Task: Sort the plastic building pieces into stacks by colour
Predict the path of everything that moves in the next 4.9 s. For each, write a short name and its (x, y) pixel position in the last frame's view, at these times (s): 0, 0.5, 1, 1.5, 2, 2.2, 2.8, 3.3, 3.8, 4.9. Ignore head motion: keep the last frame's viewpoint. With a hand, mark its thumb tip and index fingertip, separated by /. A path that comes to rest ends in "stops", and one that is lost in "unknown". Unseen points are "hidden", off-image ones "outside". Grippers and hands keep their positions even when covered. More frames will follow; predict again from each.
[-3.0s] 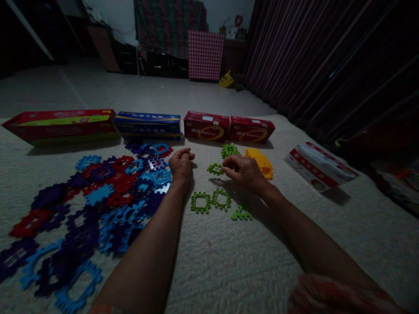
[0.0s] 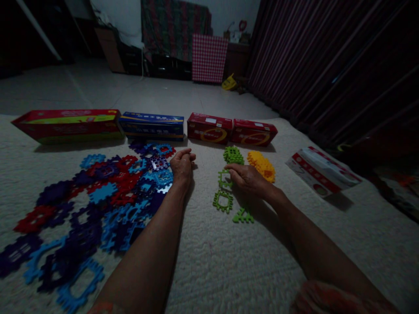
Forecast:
green rectangular frame piece: (226, 179) (231, 183) (239, 185) (239, 185) (239, 166) (239, 166) (236, 167) (236, 167) (236, 167) hidden
green square piece with round hole: (223, 201) (223, 201) (223, 201) (223, 201) (223, 201) (223, 201) (222, 201) (225, 195) (225, 184) (239, 169)
right hand: (230, 172)/(222, 173) (234, 182)/(225, 174) (244, 180)/(234, 178) (238, 188)/(240, 182) (237, 168)/(240, 159) (234, 168)/(238, 158) (227, 212)/(224, 195) (230, 202)/(229, 202) (230, 183)/(224, 182) (246, 176)/(234, 160)

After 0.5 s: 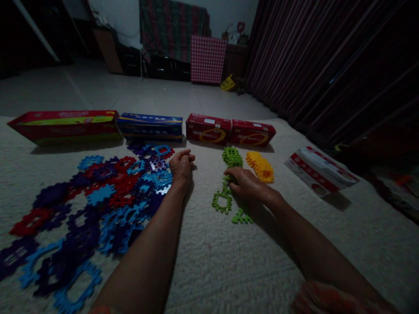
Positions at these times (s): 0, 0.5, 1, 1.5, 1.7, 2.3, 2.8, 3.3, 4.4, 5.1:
green rectangular frame piece: (230, 184) (238, 186) (238, 185) (238, 167) (238, 166) (235, 168) (235, 168) (235, 168) hidden hidden
green square piece with round hole: (222, 201) (222, 201) (222, 201) (222, 201) (222, 201) (221, 202) (224, 195) (224, 185) (238, 169) (237, 172)
right hand: (233, 183)/(224, 175) (243, 181)/(233, 178) (237, 189)/(239, 182) (236, 168)/(239, 159) (233, 168)/(237, 159) (226, 213)/(223, 196) (229, 203)/(228, 203) (229, 184)/(223, 183) (245, 177)/(233, 160) (242, 188)/(236, 180)

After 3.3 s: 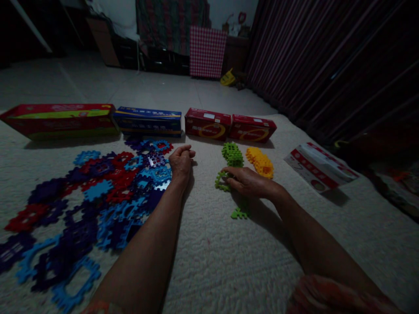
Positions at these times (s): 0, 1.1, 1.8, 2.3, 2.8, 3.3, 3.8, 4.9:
green square piece with round hole: (224, 181) (238, 165) stops
green triangle piece: (240, 213) (240, 213) (240, 213) (240, 208) (238, 184) (242, 174) (237, 199) (230, 199)
right hand: (229, 180)/(222, 179) (245, 173)/(233, 156) (242, 183)/(236, 175) (247, 211)/(240, 205) (242, 185)/(244, 193) (249, 175)/(240, 171) (236, 188)/(234, 185) (236, 202)/(223, 192)

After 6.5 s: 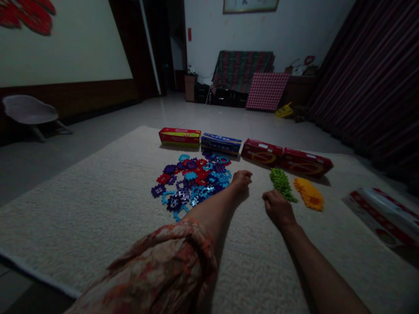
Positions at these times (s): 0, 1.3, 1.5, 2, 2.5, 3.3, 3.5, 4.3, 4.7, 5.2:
red square frame piece: hidden hidden (202, 164) (232, 172) stops
solid red rectangular piece: hidden hidden hidden hidden hidden (189, 163) (188, 160) (192, 159) (213, 169) (229, 185)
left hand: (249, 180)/(253, 175) (201, 168)/(204, 167) (202, 160)/(205, 160) (228, 164)/(231, 162) (188, 164)/(190, 163) (193, 163)/(193, 163) (192, 160)/(191, 161) (195, 159)/(192, 160) (212, 162)/(212, 163) (182, 167)/(185, 162)
right hand: (268, 199)/(263, 200) (238, 182)/(236, 178) (242, 181)/(241, 178) (251, 180)/(252, 174) (225, 184)/(224, 176) (221, 187)/(221, 182) (221, 187)/(221, 182) (222, 187)/(220, 182) (245, 177)/(245, 173) (235, 180)/(232, 176)

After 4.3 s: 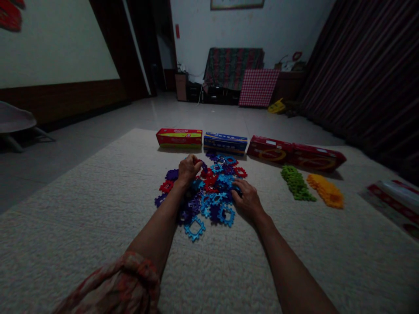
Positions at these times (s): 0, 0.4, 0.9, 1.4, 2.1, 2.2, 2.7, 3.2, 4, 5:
solid red rectangular piece: (197, 163) (222, 172) (242, 190) (243, 189) (244, 190) (244, 189) (253, 190) (253, 190) (253, 190) hidden
red toothed building piece: (166, 187) (166, 187) (166, 187) (166, 183) (196, 182) (197, 183) hidden hidden hidden hidden
red openwork piece: hidden hidden hidden hidden hidden (208, 187) (208, 187) (205, 185) (255, 182) (251, 189)
left hand: (199, 163)/(197, 164) (220, 165)/(219, 166) (186, 173)/(189, 167) (171, 186)/(168, 181) (199, 186)/(199, 181) (201, 187)/(202, 181) (193, 182)/(198, 178) (198, 189)/(202, 184) (178, 177)/(181, 175) (194, 185)/(198, 179)
right hand: (233, 191)/(230, 185) (259, 179)/(256, 174) (248, 183)/(244, 179) (248, 188)/(244, 183) (241, 192)/(240, 189) (243, 192)/(242, 188) (221, 198)/(215, 188) (208, 191)/(206, 189) (259, 181)/(258, 176) (211, 191)/(208, 191)

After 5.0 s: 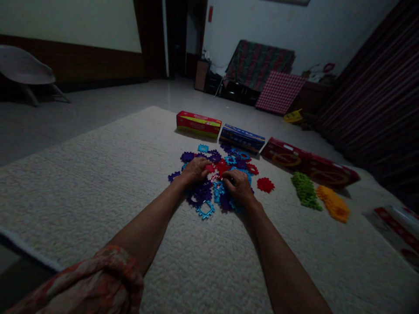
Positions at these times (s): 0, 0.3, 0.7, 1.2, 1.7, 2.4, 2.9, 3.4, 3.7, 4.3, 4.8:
red toothed building piece: (223, 173) (235, 164) (263, 165) (267, 181) (274, 184) (274, 184) (274, 184) (274, 184) hidden hidden hidden
red toothed square piece: hidden hidden hidden hidden (210, 167) (212, 164) (220, 163) (227, 161) (261, 164) (272, 177) (276, 177)
small red toothed piece: hidden hidden hidden hidden hidden hidden hidden hidden hidden (197, 160) (203, 153)
left hand: (208, 170)/(212, 166) (209, 171)/(211, 169) (211, 171)/(212, 167) (212, 172)/(214, 169) (206, 170)/(211, 165) (209, 168)/(215, 154) (215, 171)/(219, 155) (217, 172)/(223, 158) (197, 157)/(202, 151) (196, 157)/(200, 153) (204, 149)/(208, 149)
right hand: (224, 178)/(221, 178) (238, 169)/(237, 166) (264, 169)/(261, 165) (264, 183)/(262, 176) (219, 176)/(218, 177) (224, 166)/(222, 165) (225, 164)/(224, 163) (227, 163)/(227, 163) (266, 164)/(265, 164) (273, 170)/(269, 165) (237, 163)/(236, 160)

